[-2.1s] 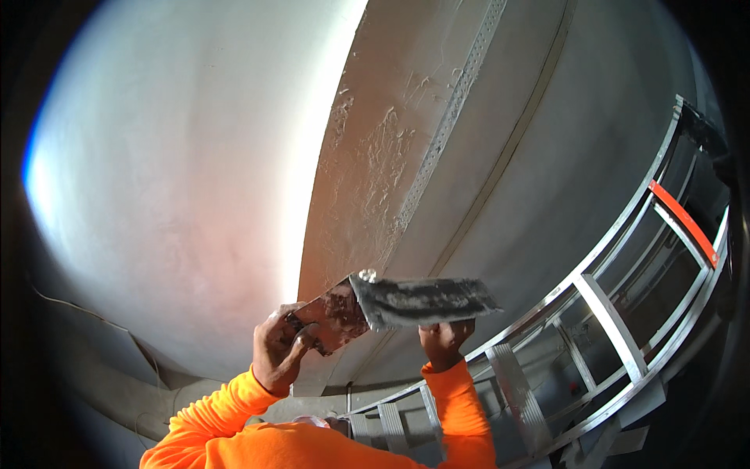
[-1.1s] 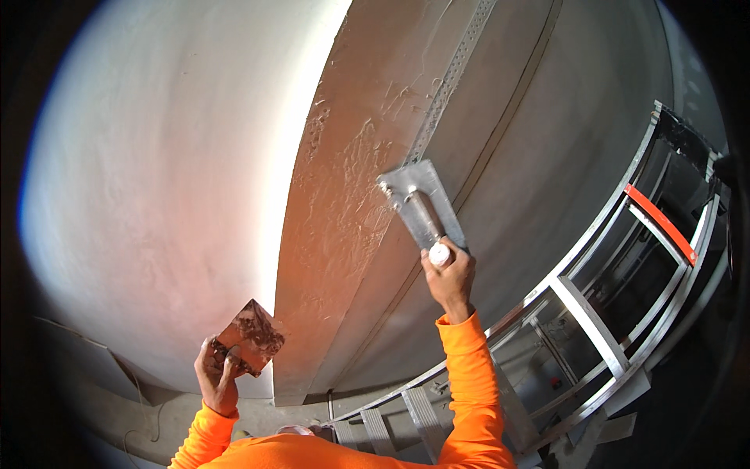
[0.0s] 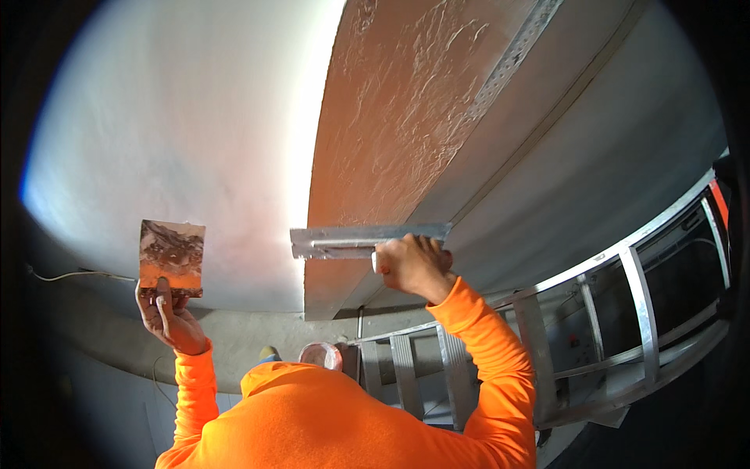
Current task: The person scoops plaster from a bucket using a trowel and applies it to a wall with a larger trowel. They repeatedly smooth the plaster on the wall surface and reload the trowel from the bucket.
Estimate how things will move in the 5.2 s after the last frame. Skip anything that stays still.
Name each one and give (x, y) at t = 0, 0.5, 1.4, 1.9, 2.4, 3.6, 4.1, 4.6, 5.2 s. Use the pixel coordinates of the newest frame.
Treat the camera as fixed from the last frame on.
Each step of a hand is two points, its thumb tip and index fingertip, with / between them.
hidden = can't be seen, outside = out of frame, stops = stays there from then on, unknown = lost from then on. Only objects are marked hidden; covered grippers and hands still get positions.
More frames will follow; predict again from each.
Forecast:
large rectangular steel trowel with handle: (369, 243) (331, 307) (361, 305) (345, 324) (320, 325) (334, 322) (338, 313) (327, 333) (321, 320)
square metal scraper blade: (171, 258) (165, 277) (193, 291) (185, 299) (238, 313) (252, 273) (209, 295) (212, 291) (207, 268)
left hand: (157, 284)/(153, 275) (152, 300)/(146, 293) (176, 298)/(178, 288) (171, 305)/(171, 298) (219, 311)/(221, 306) (233, 279)/(235, 273) (196, 300)/(196, 296) (197, 293)/(200, 288) (187, 267)/(201, 260)
right hand: (387, 269)/(387, 267) (335, 321)/(337, 318) (329, 328)/(351, 317) (329, 339)/(341, 331) (297, 350)/(308, 335) (295, 346)/(308, 343) (317, 338)/(333, 330) (297, 352)/(311, 352) (285, 332)/(294, 338)

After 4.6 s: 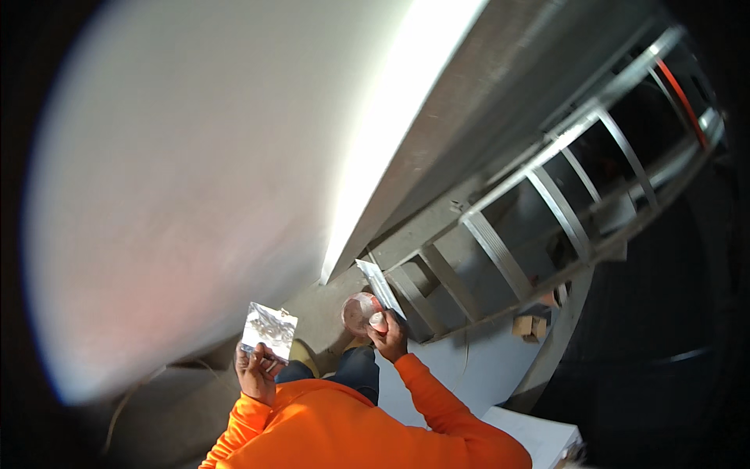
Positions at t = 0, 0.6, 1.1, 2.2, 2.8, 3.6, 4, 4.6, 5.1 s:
large rectangular steel trowel with handle: (381, 293) (374, 286) (361, 245) (413, 324) (314, 352) (308, 323) (312, 318) stops
square metal scraper blade: (268, 332) (255, 318) (260, 319) (309, 336) (300, 352) (302, 349) (302, 346) (301, 346) (298, 341)
small putty knife: (370, 335) (370, 335) (370, 335) (370, 335) (370, 335) (343, 336) (345, 328) (347, 317) (335, 329)
left hand: (258, 345)/(254, 339) (240, 334)/(243, 315) (246, 333)/(248, 311) (297, 346)/(309, 337) (291, 353)/(300, 360) (293, 342)/(299, 339) (294, 337)/(301, 334) (292, 335)/(301, 332) (292, 331)/(300, 325)
right hand: (368, 326)/(379, 318) (351, 317)/(360, 317) (392, 245)/(370, 259) (391, 354)/(395, 348) (301, 396)/(311, 370) (339, 342)/(340, 337) (346, 346)/(348, 340) (347, 323)/(346, 317) (336, 335)/(335, 331)

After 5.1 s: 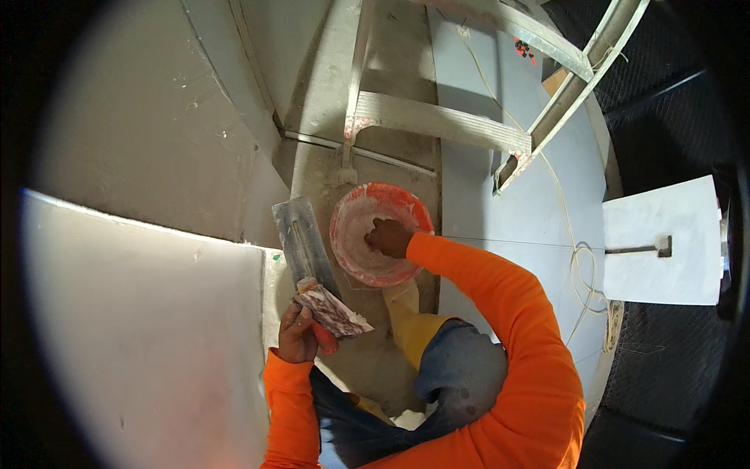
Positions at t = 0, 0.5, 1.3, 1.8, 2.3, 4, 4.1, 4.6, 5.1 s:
large rectangular steel trowel with handle: (306, 256) (319, 248) (379, 206) (360, 207) hidden (345, 210) (346, 210) hidden hidden
square metal scraper blade: (334, 312) (345, 303) (313, 220) (297, 225) hidden (282, 230) (282, 230) hidden hidden
small putty knife: (370, 240) (381, 242) (435, 181) (450, 213) (420, 205) (490, 165) (489, 162) hidden hidden
left hand: (304, 309)/(312, 284) (319, 297)/(322, 280) (355, 265)/(366, 235) (375, 276)/(358, 253) unknown
right hand: (380, 247)/(374, 243) (373, 237)/(373, 236) (444, 217)/(449, 211) (459, 239)/(460, 240) (410, 212)/(410, 207) (483, 196)/(495, 196) (488, 195)/(496, 193) (401, 217)/(402, 200) (408, 199)/(367, 173)

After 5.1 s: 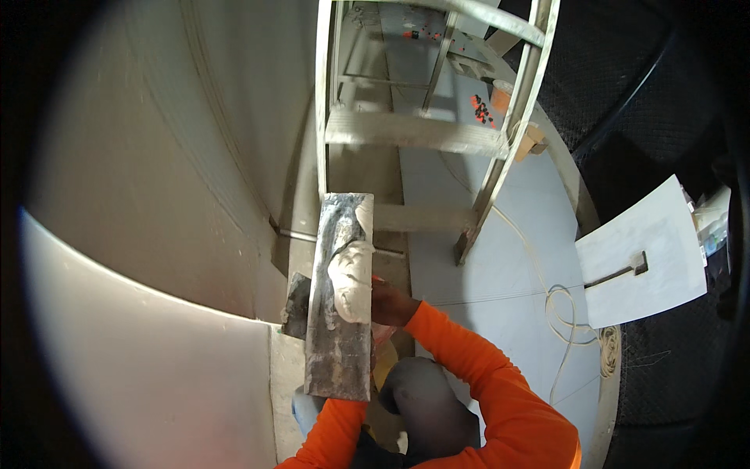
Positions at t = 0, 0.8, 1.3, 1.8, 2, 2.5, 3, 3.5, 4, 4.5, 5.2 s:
large rectangular steel trowel with handle: hidden (347, 300) (354, 297) (332, 270) (299, 261) (123, 74) hidden hidden hidden hidden hidden
square metal scraper blade: hidden hidden hidden hidden hidden (243, 392) (192, 453) outside outside outside outside
right hand: (367, 293)/(341, 278) (378, 301)/(363, 291) (372, 300)/(355, 288) (354, 275)/(330, 258) (323, 263)/(297, 255) (166, 38)/(154, 59) unknown

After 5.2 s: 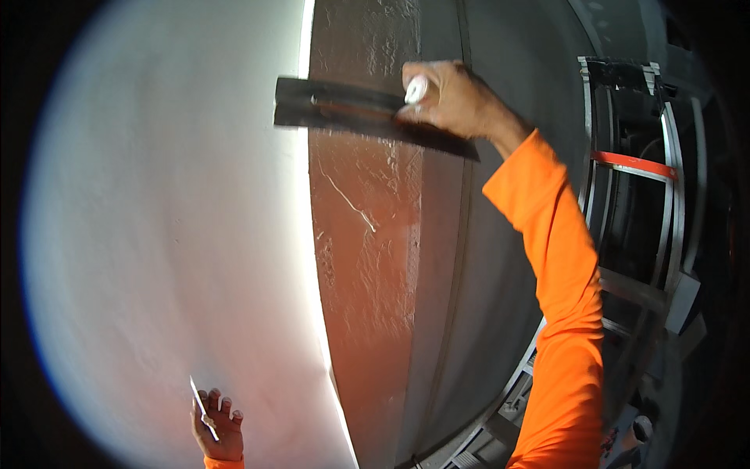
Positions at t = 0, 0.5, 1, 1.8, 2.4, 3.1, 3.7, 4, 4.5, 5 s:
large rectangular steel trowel with handle: (373, 115) (372, 330) (451, 349) (427, 420) (418, 436) (409, 279) (450, 198) (388, 284) (383, 146) (407, 210)
square metal scraper blade: (203, 407) (241, 392) (371, 429) (375, 423) (332, 384) (293, 396) (258, 403) stops
left hand: (193, 404)/(201, 393) (230, 407)/(234, 393) (347, 440)/(357, 429) (351, 429)/(366, 418) (311, 400)/(319, 394) (280, 419)/(275, 402) (254, 422)/(249, 414) stops
right hand: (403, 117)/(417, 95) (399, 326)/(408, 315) (445, 355)/(430, 349) (417, 429)/(415, 420) (423, 447)/(421, 441) (415, 323)/(428, 312) (445, 253)/(463, 255) (415, 305)/(413, 293) (419, 189)/(439, 175) (426, 256)/(442, 253)

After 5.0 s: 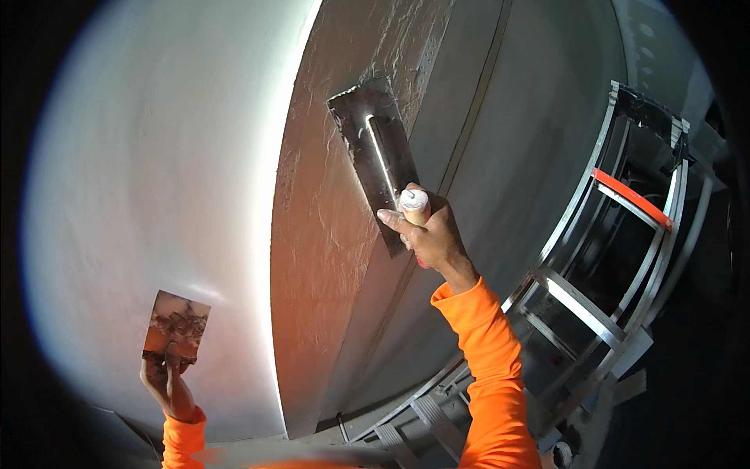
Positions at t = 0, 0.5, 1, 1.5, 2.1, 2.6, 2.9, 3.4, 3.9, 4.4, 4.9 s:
large rectangular steel trowel with handle: (379, 158) (362, 194) (411, 8) (388, 57) (385, 93) outside outside (529, 116) (455, 279) (393, 299) (450, 353)
square metal scraper blade: (177, 327) (177, 329) (176, 329) (178, 327) (178, 326) (174, 325) (174, 326) (273, 325) (341, 363) (347, 348) (345, 398)
left hand: (168, 348)/(166, 338) (169, 347)/(165, 335) (169, 347)/(165, 335) (168, 346)/(167, 337) (170, 345)/(169, 335) (173, 349)/(164, 334) (174, 349)/(162, 334) (243, 346)/(249, 313) (319, 365)/(331, 346) (322, 350)/(340, 334) (326, 400)/(338, 389)
right hand: (386, 212)/(404, 214) (394, 225)/(394, 211) (433, 47)/(443, 33) (409, 93)/(427, 89) (428, 120)/(437, 110) (453, 27)/(464, 16) outside (545, 120)/(526, 109) (441, 286)/(425, 271) (369, 340)/(368, 323) (412, 345)/(411, 329)

